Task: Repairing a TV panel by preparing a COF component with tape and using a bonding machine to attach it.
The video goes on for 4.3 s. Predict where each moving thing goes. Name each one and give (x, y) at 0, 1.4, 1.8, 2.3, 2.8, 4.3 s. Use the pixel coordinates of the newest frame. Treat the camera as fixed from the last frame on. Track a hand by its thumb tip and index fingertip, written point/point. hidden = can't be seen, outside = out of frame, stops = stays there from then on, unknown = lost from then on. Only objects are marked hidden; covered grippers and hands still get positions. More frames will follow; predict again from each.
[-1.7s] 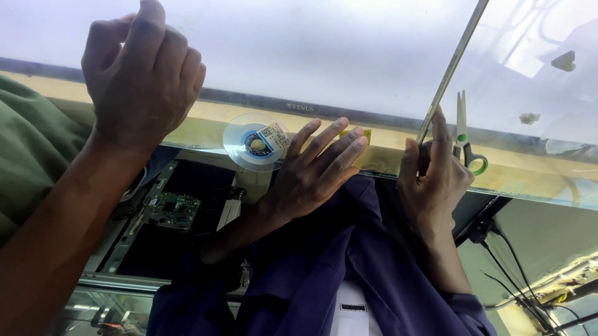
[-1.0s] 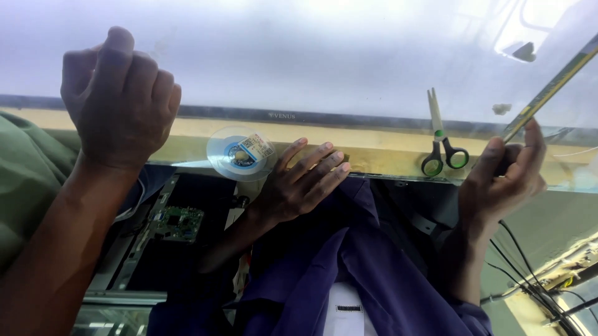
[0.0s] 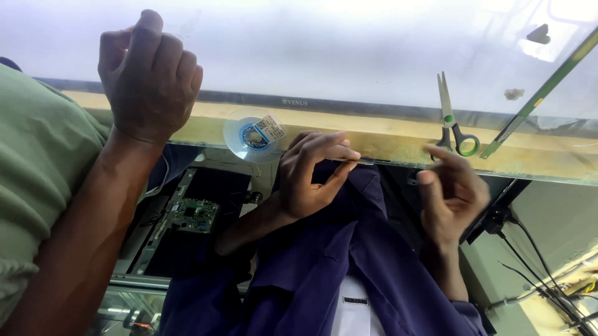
clear tape reel with blue hub: (255, 136) (255, 136) (255, 136) (259, 139) (266, 109) (274, 267)
small green COF film: (359, 161) outside outside outside (451, 335) outside
left hand: (356, 157)/(343, 141) outside outside (264, 213)/(248, 206) (258, 176)/(260, 172) outside
right hand: (423, 169)/(430, 149) outside unknown

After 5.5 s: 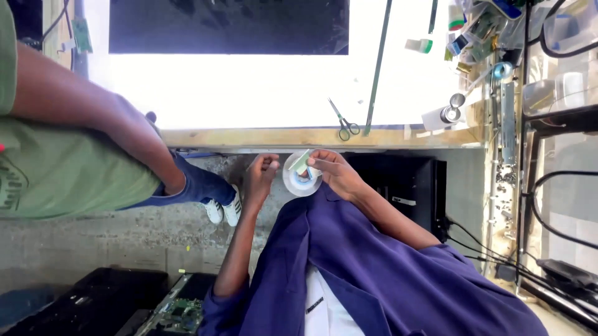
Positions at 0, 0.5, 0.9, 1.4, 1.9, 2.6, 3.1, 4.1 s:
clear tape reel with blue hub: (303, 174) (409, 113) (412, 95) (343, 86) (201, 275) outside outside outside
small green COF film: (301, 161) (418, 107) (418, 90) (349, 82) (194, 274) outside outside outside
small clear plastic bag: outside outside outside (289, 89) outside outside outside outside
left hand: (277, 161)/(278, 158) (367, 17)/outside outside (291, 70)/(280, 73) (227, 272)/(211, 281) outside outside outside
right hand: (306, 163)/(306, 162) (424, 108)/(424, 112) (425, 90)/(426, 93) (355, 78)/(361, 83) (194, 278)/(209, 265) outside outside outside

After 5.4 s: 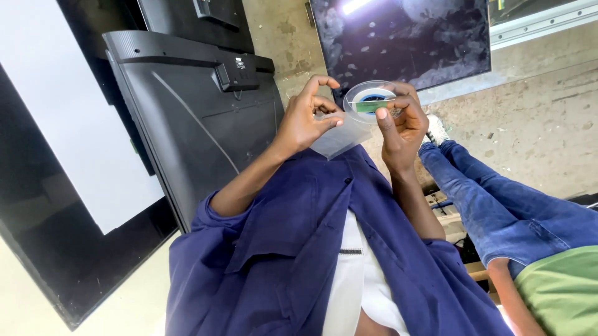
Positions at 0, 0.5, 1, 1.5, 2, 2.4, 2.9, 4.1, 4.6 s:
clear tape reel with blue hub: (371, 101) (355, 116) (345, 124) (335, 121) (271, 29) outside outside hidden hidden
small green COF film: (371, 106) (356, 128) (373, 133) (376, 121) (327, 17) outside outside outside hidden
small clear plastic bag: (340, 136) (333, 138) (335, 135) (330, 123) (266, 30) outside outside outside hidden
left hand: (342, 121)/(338, 86) (343, 127)/(336, 89) (346, 124)/(335, 87) (335, 119)/(326, 108) (266, 30)/(256, 23) outside outside outside unknown
right hand: (380, 107)/(383, 113) (363, 127)/(366, 129) (378, 131)/(380, 135) (381, 119)/(374, 122) (334, 21)/(331, 23) outside outside outside unknown

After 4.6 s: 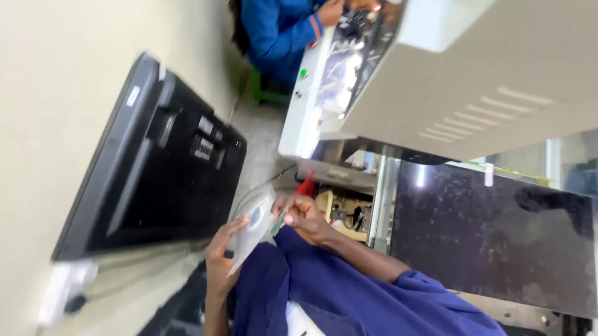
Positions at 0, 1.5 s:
small green COF film: (278, 224) (292, 102)
left hand: (256, 242)/(249, 222) outside
right hand: (284, 218)/(285, 220) (297, 105)/(292, 105)

